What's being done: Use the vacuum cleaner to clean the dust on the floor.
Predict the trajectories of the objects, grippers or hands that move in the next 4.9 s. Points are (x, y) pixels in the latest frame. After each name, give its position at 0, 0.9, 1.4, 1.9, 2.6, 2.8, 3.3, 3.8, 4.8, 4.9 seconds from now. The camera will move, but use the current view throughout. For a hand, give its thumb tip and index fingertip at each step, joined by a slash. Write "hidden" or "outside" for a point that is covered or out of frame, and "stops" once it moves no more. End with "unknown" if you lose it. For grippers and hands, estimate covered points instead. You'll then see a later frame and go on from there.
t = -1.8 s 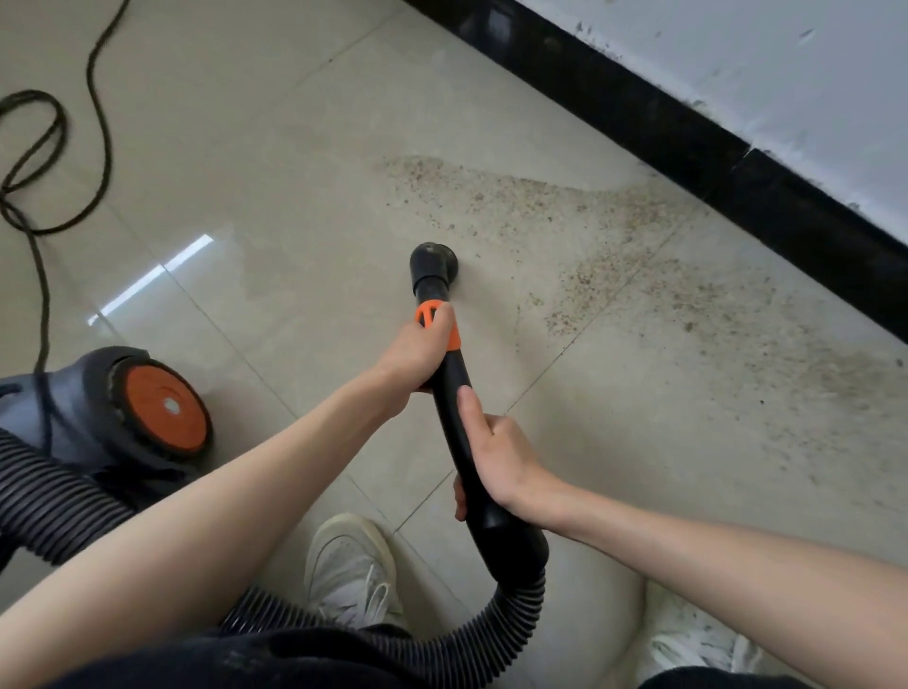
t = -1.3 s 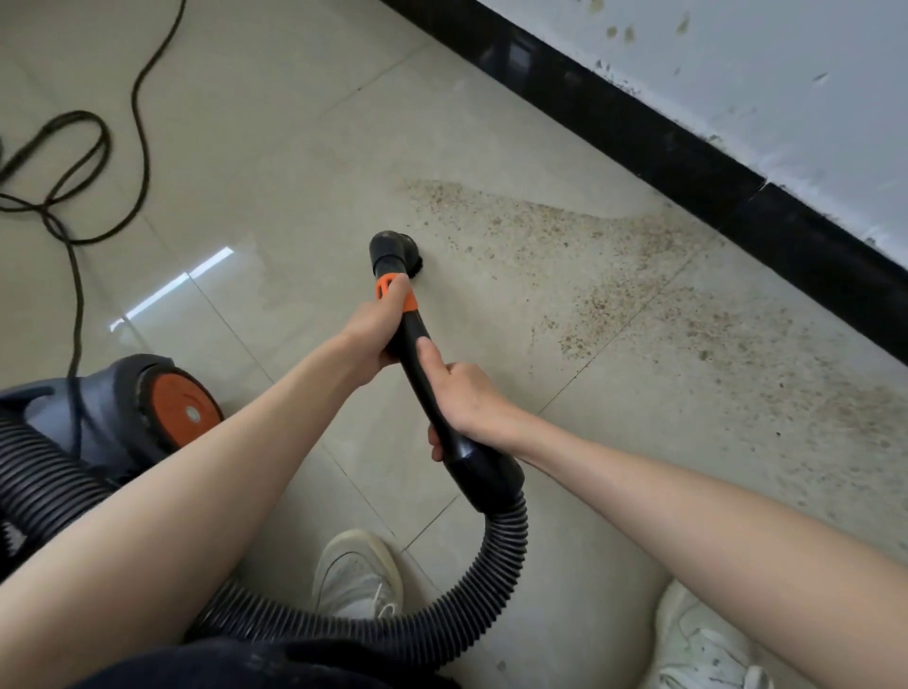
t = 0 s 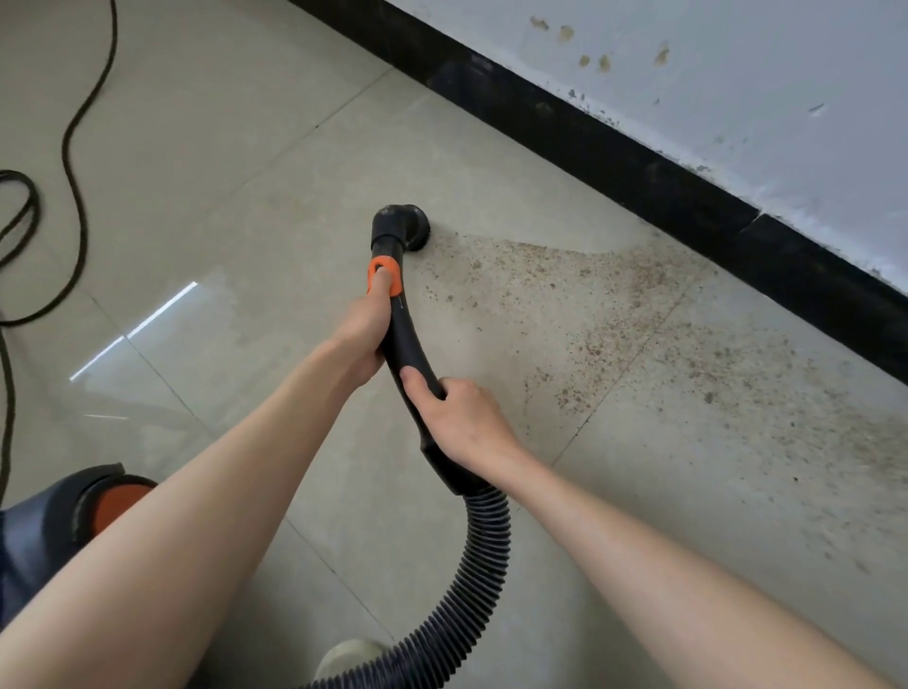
black and orange vacuum wand with hose: (403, 345) (544, 350) (558, 356) (409, 338) (427, 364) (448, 370) (517, 369) (542, 358) (387, 403) (393, 414)
left hand: (393, 271)/(405, 304) (564, 269)/(555, 323) (582, 260)/(573, 317) (402, 237)/(410, 280) (430, 268)/(435, 317) (456, 275)/(454, 321) (545, 280)/(526, 330) (574, 263)/(552, 314) (381, 311)/(385, 340) (388, 322)/(395, 352)
right hand: (404, 364)/(430, 417) (542, 361)/(537, 425) (555, 395)/(550, 420) (419, 377)/(442, 421) (433, 401)/(459, 448) (452, 415)/(474, 459) (526, 409)/(533, 454) (545, 388)/(544, 429) (397, 450)/(433, 491) (403, 463)/(435, 504)

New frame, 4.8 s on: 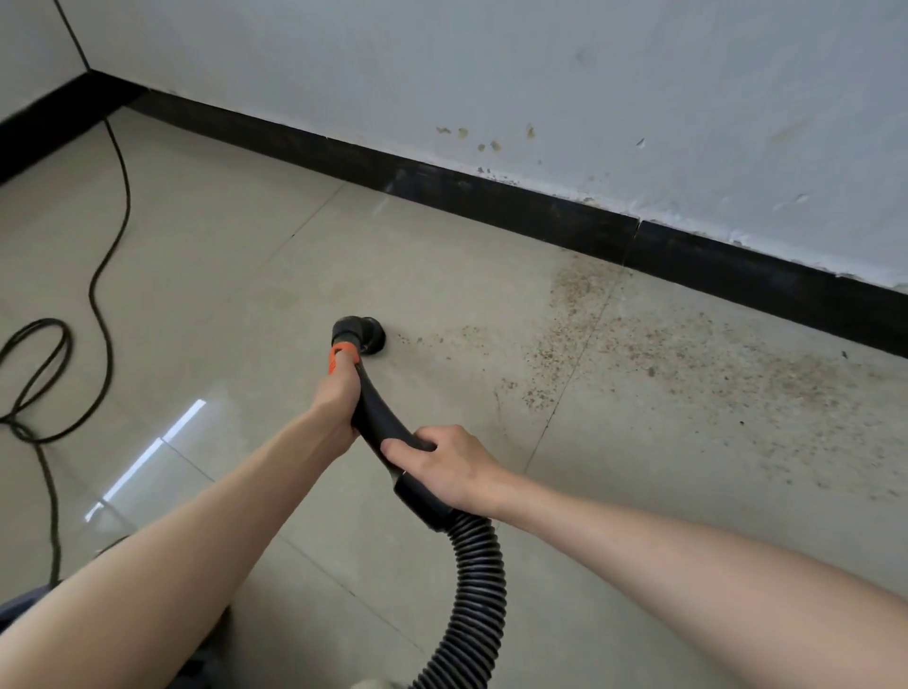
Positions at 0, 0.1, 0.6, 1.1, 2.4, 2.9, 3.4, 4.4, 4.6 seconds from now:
black and orange vacuum wand with hose: (372, 415) (378, 421) (405, 427) (419, 439) (461, 410) (498, 400) (461, 444) (465, 505) (474, 511)
left hand: (358, 349)/(367, 375) (364, 355)/(376, 382) (393, 352)/(405, 385) (411, 362)/(421, 396) (462, 339)/(468, 375) (505, 324)/(507, 363) (459, 363)/(463, 397) (473, 421)/(471, 446) (484, 430)/(482, 458)
right hand: (381, 438)/(415, 466) (386, 445)/(418, 476) (412, 453)/(448, 483) (422, 468)/(456, 505) (464, 433)/(493, 470) (498, 425)/(518, 463) (466, 475)/(495, 512) (454, 553)/(472, 568) (459, 548)/(479, 580)

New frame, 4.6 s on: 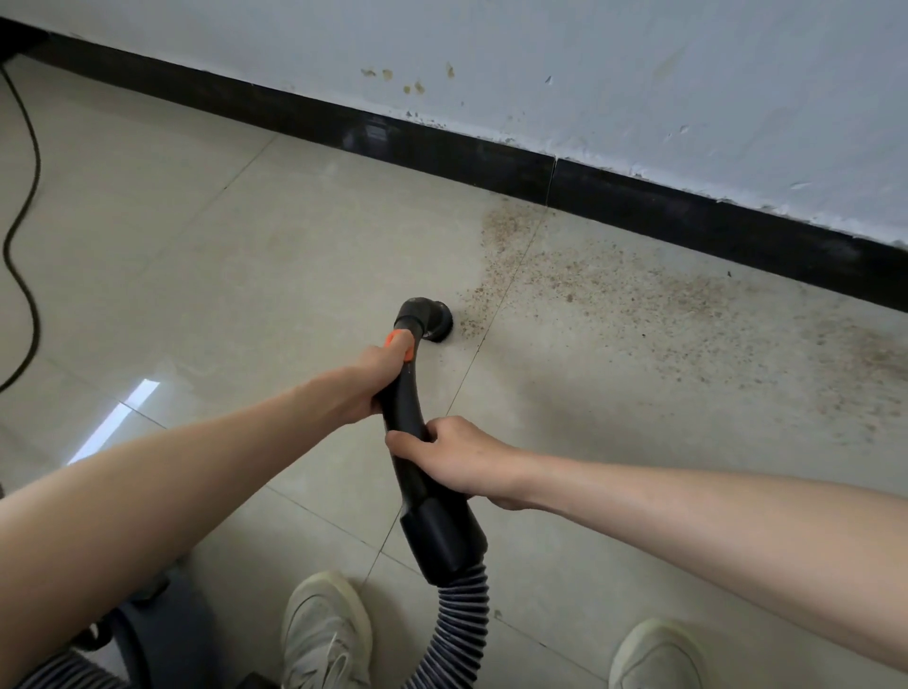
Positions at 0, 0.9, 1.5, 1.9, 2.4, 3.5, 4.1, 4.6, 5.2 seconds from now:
black and orange vacuum wand with hose: (402, 409) (396, 415) (429, 442) (443, 394) (443, 348) (442, 274) (487, 288) (478, 282) (447, 287)
left hand: (412, 346)/(411, 370) (403, 352)/(405, 378) (440, 372)/(441, 402) (454, 319)/(453, 349) (451, 275)/(450, 305) (439, 207)/(440, 246) (495, 216)/(488, 256) (490, 211)/(481, 251) (446, 221)/(447, 256)
right hand: (384, 431)/(405, 458) (376, 425)/(389, 453) (409, 464)/(421, 493) (420, 387)/(437, 411) (426, 370)/(436, 390) (432, 288)/(445, 305) (473, 301)/(482, 321) (465, 293)/(474, 314) (436, 299)/(449, 319)

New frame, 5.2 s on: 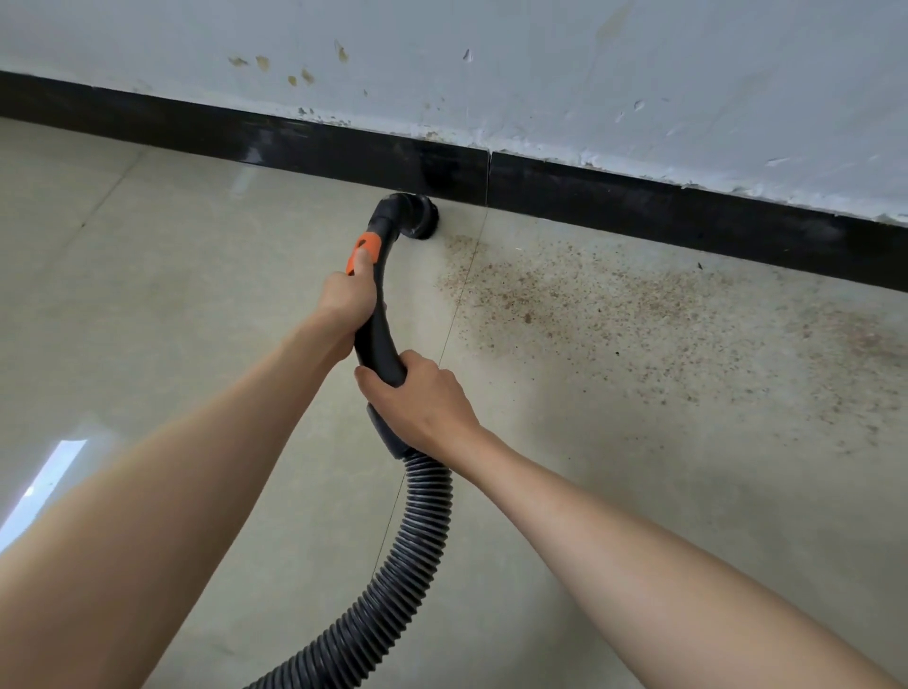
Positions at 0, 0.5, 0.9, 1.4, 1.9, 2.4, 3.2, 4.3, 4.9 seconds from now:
black and orange vacuum wand with hose: (375, 337) (422, 356) (396, 342) (382, 392) (414, 389) (374, 383) (398, 399) (421, 518) (465, 548)
left hand: (362, 249)/(373, 290) (428, 257)/(429, 307) (405, 239)/(401, 295) (380, 287)/(386, 339) (422, 283)/(419, 334) (371, 277)/(370, 327) (402, 295)/(399, 344) (426, 414)/(428, 453) (490, 434)/(484, 469)
right hand: (358, 364)/(382, 382) (404, 379)/(424, 410) (377, 370)/(397, 390) (365, 429)/(389, 443) (392, 416)/(412, 435) (352, 411)/(379, 434) (376, 430)/(399, 463) (391, 564)/(411, 571) (442, 625)/(445, 606)

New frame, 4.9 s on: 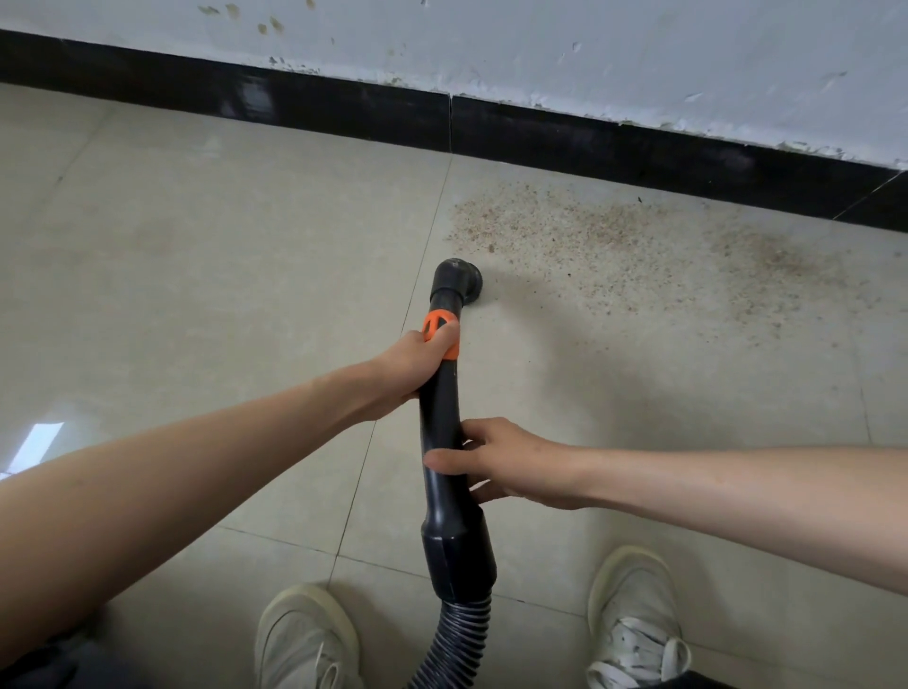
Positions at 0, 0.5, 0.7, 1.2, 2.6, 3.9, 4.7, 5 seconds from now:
black and orange vacuum wand with hose: (440, 412) (457, 418) (477, 432) (468, 495) (478, 468) (416, 255) (490, 274) (496, 273)
left hand: (458, 324)/(455, 357) (468, 325)/(478, 349) (494, 337)/(484, 358) (472, 399)/(461, 418) (494, 367)/(490, 389) (423, 176)/(428, 221) (512, 199)/(505, 240) (522, 196)/(513, 239)
right hand: (423, 458)/(426, 456) (460, 289)/(466, 316) (473, 305)/(480, 321) (455, 362)/(459, 379) (484, 335)/(489, 352) (402, 274)/(414, 301) (474, 289)/(482, 314) (479, 287)/(485, 310)

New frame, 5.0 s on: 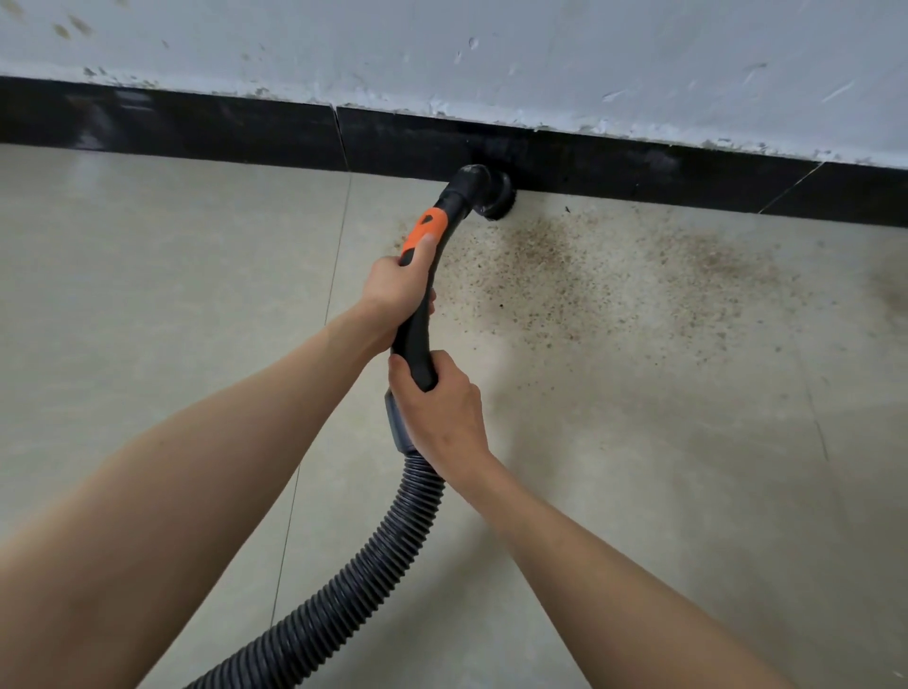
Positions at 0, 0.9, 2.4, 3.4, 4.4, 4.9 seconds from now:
black and orange vacuum wand with hose: (413, 327) (345, 369) (341, 346) (408, 416) (325, 381) (322, 460)
left hand: (433, 229)/(430, 278) (330, 271)/(344, 319) (336, 247)/(343, 299) (408, 312)/(414, 357) (329, 279)/(335, 328) (327, 332)/(336, 390)
right hand: (392, 352)/(405, 378) (324, 391)/(356, 427) (322, 371)/(349, 405) (387, 442)/(411, 488) (305, 408)/(331, 445) (305, 510)/(340, 544)

